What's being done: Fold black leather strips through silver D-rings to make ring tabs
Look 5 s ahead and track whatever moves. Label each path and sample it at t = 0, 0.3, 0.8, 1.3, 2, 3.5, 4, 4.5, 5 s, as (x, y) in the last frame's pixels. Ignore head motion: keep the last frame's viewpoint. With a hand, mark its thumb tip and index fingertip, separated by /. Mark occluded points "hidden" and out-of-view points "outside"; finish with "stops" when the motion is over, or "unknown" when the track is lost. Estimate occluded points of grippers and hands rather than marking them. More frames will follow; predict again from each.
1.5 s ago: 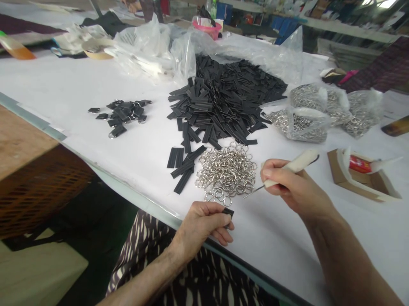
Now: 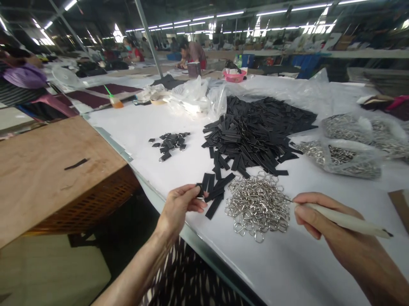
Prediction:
white-handled awl: (342, 219) (341, 222) (321, 231) (308, 228) (261, 247) (264, 245) (258, 252) (268, 254) (261, 265)
folded black tab with D-ring: (199, 190) (165, 149) hidden hidden hidden hidden hidden hidden hidden
black leather strip: (212, 183) (212, 183) (212, 182) (221, 195) (226, 207) (247, 234) (246, 234) (241, 228) (238, 224)
silver D-ring: hidden hidden hidden hidden hidden (254, 222) (248, 223) (242, 224) (240, 223)
left hand: (203, 186)/(203, 191) (171, 146)/(170, 143) (213, 185)/(213, 186) (221, 197)/(221, 199) (229, 208)/(226, 208) (252, 235)/(256, 243) (249, 236)/(248, 212) (244, 227)/(245, 220) (238, 226)/(243, 221)
right hand: (296, 205)/(295, 205) (298, 206)/(300, 204) (291, 213)/(284, 208) (282, 216)/(280, 216) (261, 238)/(252, 241) (261, 227)/(252, 229) (252, 239)/(248, 241) (257, 237)/(250, 236) (251, 242)/(244, 250)

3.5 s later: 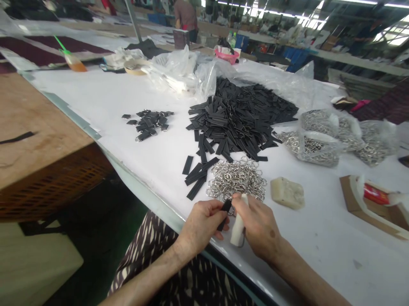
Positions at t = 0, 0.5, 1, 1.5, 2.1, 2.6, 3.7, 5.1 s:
white-handled awl: (240, 221) (233, 228) (242, 228) (235, 238) (241, 231) (247, 219) stops
black leather strip: (224, 213) (223, 213) (219, 208) (216, 204) (222, 203) (225, 205) (226, 208) (225, 209)
silver D-ring: (232, 201) (226, 203) (221, 205) (219, 204) (226, 207) (228, 208) hidden hidden
left hand: (230, 214)/(233, 220) (226, 215)/(228, 193) (223, 207)/(224, 200) (217, 206)/(222, 201) (223, 204)/(227, 212) (230, 212)/(233, 214) (232, 213)/(239, 212) (230, 211)/(234, 216)
right hand: (238, 206)/(230, 208) (229, 217)/(225, 219) (234, 215)/(227, 215) (228, 219)/(221, 227) (230, 213)/(229, 214) (231, 209)/(237, 208) stops

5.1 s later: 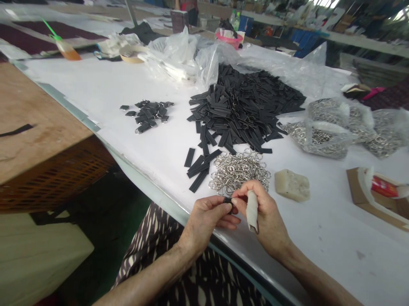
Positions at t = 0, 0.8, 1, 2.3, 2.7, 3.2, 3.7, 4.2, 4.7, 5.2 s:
white-handled awl: (252, 209) (338, 181) (348, 180) (334, 173) (344, 188) (309, 191) (293, 189) (319, 180) (328, 180) (318, 187)
black leather strip: (228, 201) (224, 200) (224, 198) (236, 197) (238, 201) (242, 203) (244, 208) (243, 214) (235, 209) (204, 184)
silver D-ring: hidden (226, 207) (226, 204) (238, 205) hidden hidden hidden hidden hidden hidden
left hand: (234, 204)/(238, 208) (230, 200)/(231, 205) (232, 198)/(232, 203) (245, 198)/(243, 202) (243, 202)/(247, 208) (245, 207)/(250, 211) (248, 211)/(252, 219) (247, 218)/(250, 230) (240, 211)/(242, 221) (207, 185)/(204, 185)
right hand: (237, 199)/(240, 199) (308, 170)/(300, 177) (308, 170)/(308, 181) (310, 174)/(311, 181) (300, 183)/(306, 193) (272, 190)/(276, 200) (265, 193)/(268, 201) (286, 178)/(296, 191) (291, 176)/(302, 189) (281, 181)/(276, 184)

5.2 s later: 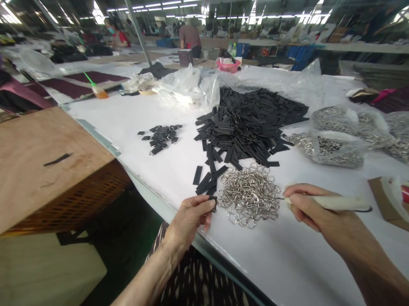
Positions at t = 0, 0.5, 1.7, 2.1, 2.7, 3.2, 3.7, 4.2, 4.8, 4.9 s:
white-handled awl: (329, 203) (308, 208) (271, 224) (265, 232) (260, 236) (265, 236) (258, 240) (254, 248) (261, 240) (261, 237)
black leather strip: (204, 183) (204, 183) (230, 217) (243, 226) (243, 229) (238, 222) (236, 219) (233, 217) (231, 214) (233, 213)
silver D-ring: hidden hidden (251, 209) (249, 207) (245, 215) (240, 216) (236, 215) (234, 214) (235, 219) (237, 218)
left hand: (216, 203)/(213, 202) (174, 162)/(171, 159) (236, 216)/(234, 213) (249, 227)/(247, 223) (247, 228)/(246, 203) (243, 223)/(243, 210) (239, 222)/(237, 210) (233, 218)/(232, 212) (232, 212)/(237, 215) (235, 215)/(241, 214)
right hand: (289, 197)/(285, 200) (278, 200)/(274, 193) (255, 213)/(253, 211) (255, 217)/(249, 213) (252, 222)/(248, 229) (250, 222)/(246, 217) (250, 226)/(241, 228) (246, 231)/(239, 241) (243, 224)/(244, 220) (244, 222)/(246, 220)

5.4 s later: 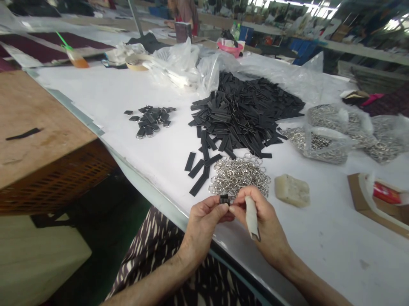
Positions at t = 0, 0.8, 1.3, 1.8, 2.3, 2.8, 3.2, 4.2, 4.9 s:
white-handled awl: (252, 216) (251, 217) (251, 218) (281, 210) (333, 196) (343, 181) (329, 178) (303, 201) (278, 190)
black leather strip: (224, 200) (227, 204) (228, 205) (226, 206) (227, 206) (228, 205) (229, 206) (236, 210) (241, 223)
silver D-ring: (230, 201) hidden hidden hidden hidden (236, 212) (236, 213) hidden hidden
left hand: (230, 204)/(235, 205) (236, 209)/(240, 212) (236, 208)/(239, 213) (230, 207)/(233, 214) (232, 208)/(232, 214) (240, 208)/(240, 212) (240, 208)/(239, 212) (242, 216)/(247, 221) (244, 228)/(250, 238)
right hand: (236, 207)/(240, 205) (236, 207)/(238, 204) (236, 207)/(238, 204) (253, 201)/(258, 200) (294, 185)/(294, 193) (311, 179)/(319, 188) (305, 180)/(309, 187) (268, 201)/(274, 210) (256, 200)/(262, 207)

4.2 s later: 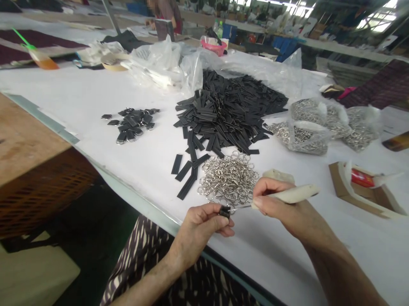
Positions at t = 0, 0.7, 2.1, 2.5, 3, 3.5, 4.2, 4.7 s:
white-handled awl: (286, 196) (263, 188) (293, 180) (293, 187) (248, 214) (219, 224) (209, 230) (227, 215)
black leather strip: (225, 212) (230, 224) (202, 202) (136, 141) (130, 141) stops
black leather strip: (187, 187) (187, 187) (187, 187) (187, 187) (191, 181) (190, 194) (191, 196) (198, 205)
silver D-ring: hidden hidden hidden hidden hidden (210, 204) (206, 209) (218, 200)
left hand: (230, 217)/(235, 222) (233, 229)/(238, 239) (203, 203)/(203, 208) (138, 147)/(130, 143) (191, 188)/(195, 185) (194, 191)/(195, 192) (195, 199)/(196, 193) (202, 205)/(204, 202)
right hand: (254, 200)/(259, 208) (242, 200)/(249, 206) (265, 180)/(264, 186) (262, 180)/(262, 176) (238, 209)/(238, 210) (219, 213)/(212, 217) (209, 217)/(204, 220) (225, 207)/(216, 206)

